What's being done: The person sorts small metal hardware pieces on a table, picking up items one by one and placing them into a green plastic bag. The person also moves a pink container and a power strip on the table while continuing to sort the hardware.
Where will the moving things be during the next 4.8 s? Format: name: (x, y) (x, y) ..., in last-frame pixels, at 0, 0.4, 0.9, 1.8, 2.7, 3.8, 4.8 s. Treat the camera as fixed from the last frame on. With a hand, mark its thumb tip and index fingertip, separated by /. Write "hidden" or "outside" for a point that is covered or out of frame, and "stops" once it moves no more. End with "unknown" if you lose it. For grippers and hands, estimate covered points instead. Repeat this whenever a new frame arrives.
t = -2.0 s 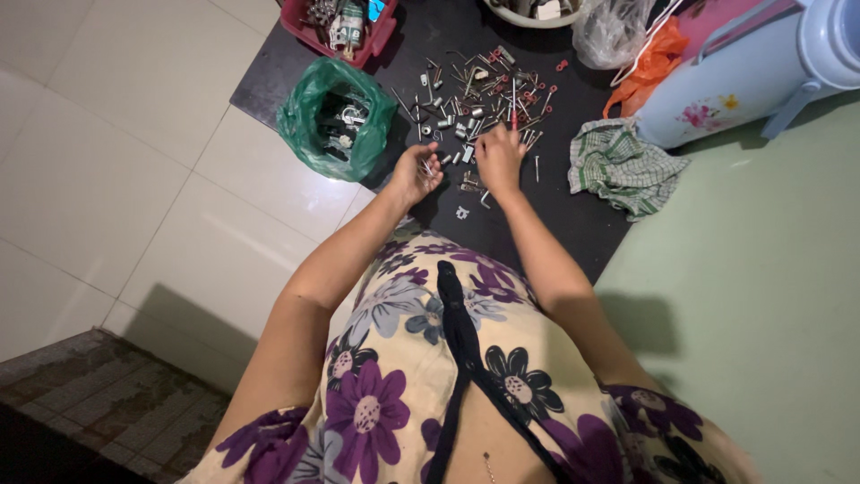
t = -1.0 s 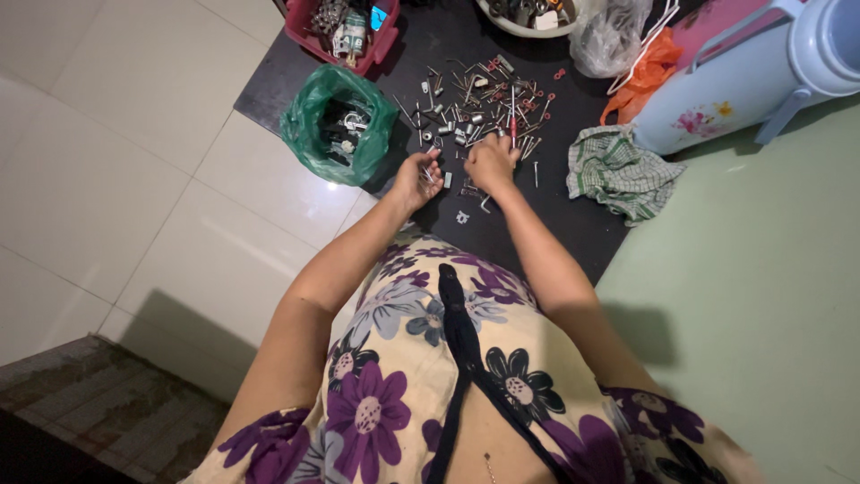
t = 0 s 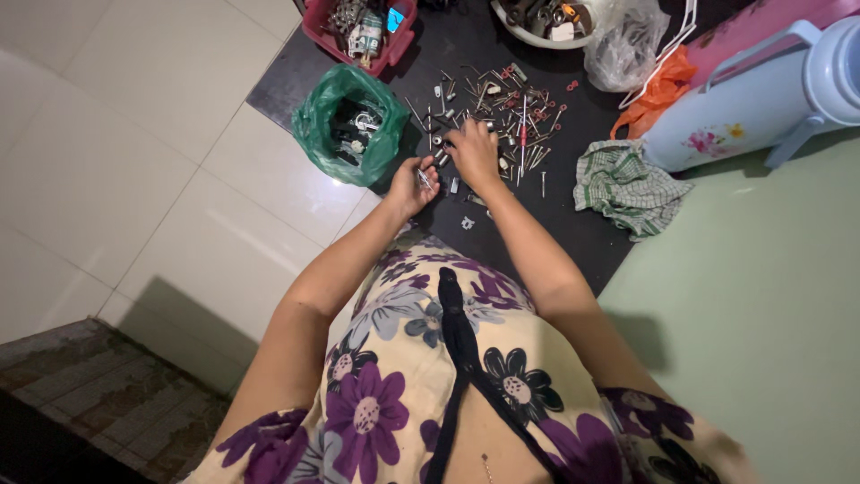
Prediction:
handful of small hardware pieces: (423, 177) (424, 176) (446, 176) (425, 172) (435, 178) (421, 163) (417, 177)
left hand: (419, 157)/(431, 157) (415, 154)/(433, 154) (443, 154)/(457, 157) (419, 152)/(433, 153) (429, 155)/(441, 159) (415, 143)/(421, 149) (412, 155)/(417, 160)
right hand: (448, 152)/(447, 138) (453, 143)/(455, 139) (479, 164)/(477, 152) (488, 182)/(492, 165) (491, 154)/(500, 151) (471, 172)/(493, 143) (468, 153)/(468, 140)

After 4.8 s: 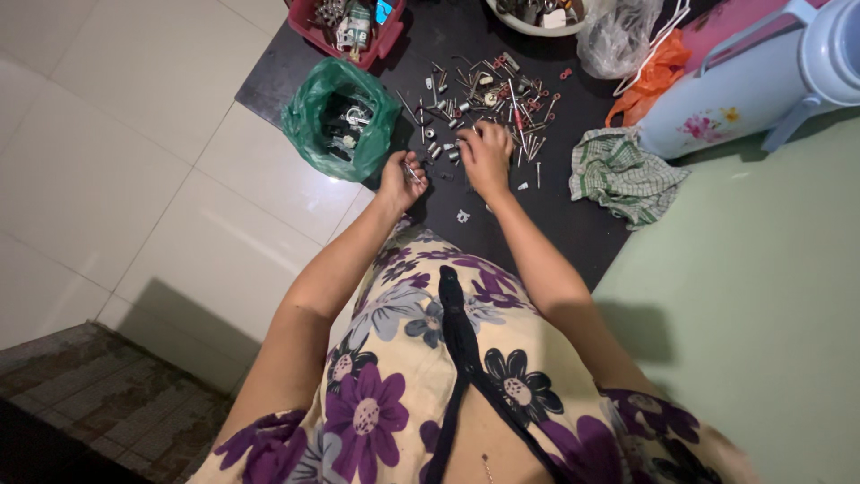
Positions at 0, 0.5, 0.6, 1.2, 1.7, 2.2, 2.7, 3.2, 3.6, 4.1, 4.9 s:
handful of small hardware pieces: (411, 172) (417, 176) (419, 174) (422, 175) (422, 175) (425, 169) (422, 173) (449, 156) (446, 156) (424, 170) (434, 170)
round white plastic piece: (490, 98) (490, 98) (490, 98) (490, 98) (482, 108) (473, 117) (465, 126) (459, 133) (446, 156) (423, 171) hidden
left hand: (405, 150)/(411, 155) (412, 155)/(420, 155) (413, 154)/(423, 153) (417, 153)/(423, 158) (414, 155)/(425, 155) (420, 149)/(431, 148) (420, 154)/(430, 153) (449, 133)/(459, 136) (446, 135)/(455, 139) (425, 150)/(427, 157) (433, 147)/(444, 153)
right hand: (461, 147)/(461, 134) (447, 149)/(450, 138) (443, 142)/(450, 138) (463, 127)/(469, 120) (492, 119)/(489, 110) (486, 117)/(484, 112) (470, 120)/(472, 125) (467, 135)/(468, 134) (468, 138)/(470, 128) (500, 98)/(500, 81) (447, 162)/(452, 157)

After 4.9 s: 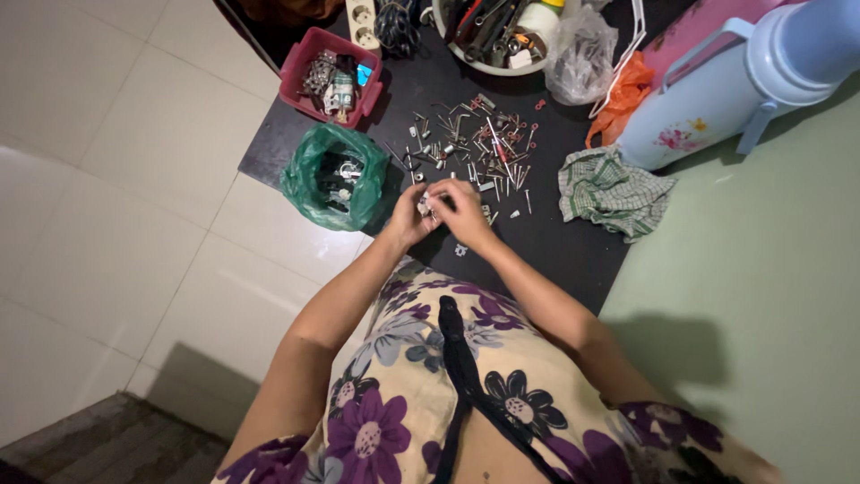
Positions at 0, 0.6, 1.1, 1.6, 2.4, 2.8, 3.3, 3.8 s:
small white plastic cap: (515, 214) (515, 214) (515, 214) (515, 214) (515, 214) (515, 214) (462, 206) hidden
left hand: (422, 185)/(433, 189) (413, 200)/(414, 208) (411, 196)/(418, 197) (426, 186)/(437, 190) (411, 188)/(421, 192) (422, 190)/(434, 191) (431, 197)/(443, 198) (416, 187)/(428, 190)
right hand: (434, 197)/(438, 192) (420, 152)/(410, 131) (445, 147)/(445, 142) (443, 198)/(437, 186) (479, 182)/(491, 157) (512, 201)/(516, 187) (466, 197)/(468, 195) (458, 242)/(458, 229)

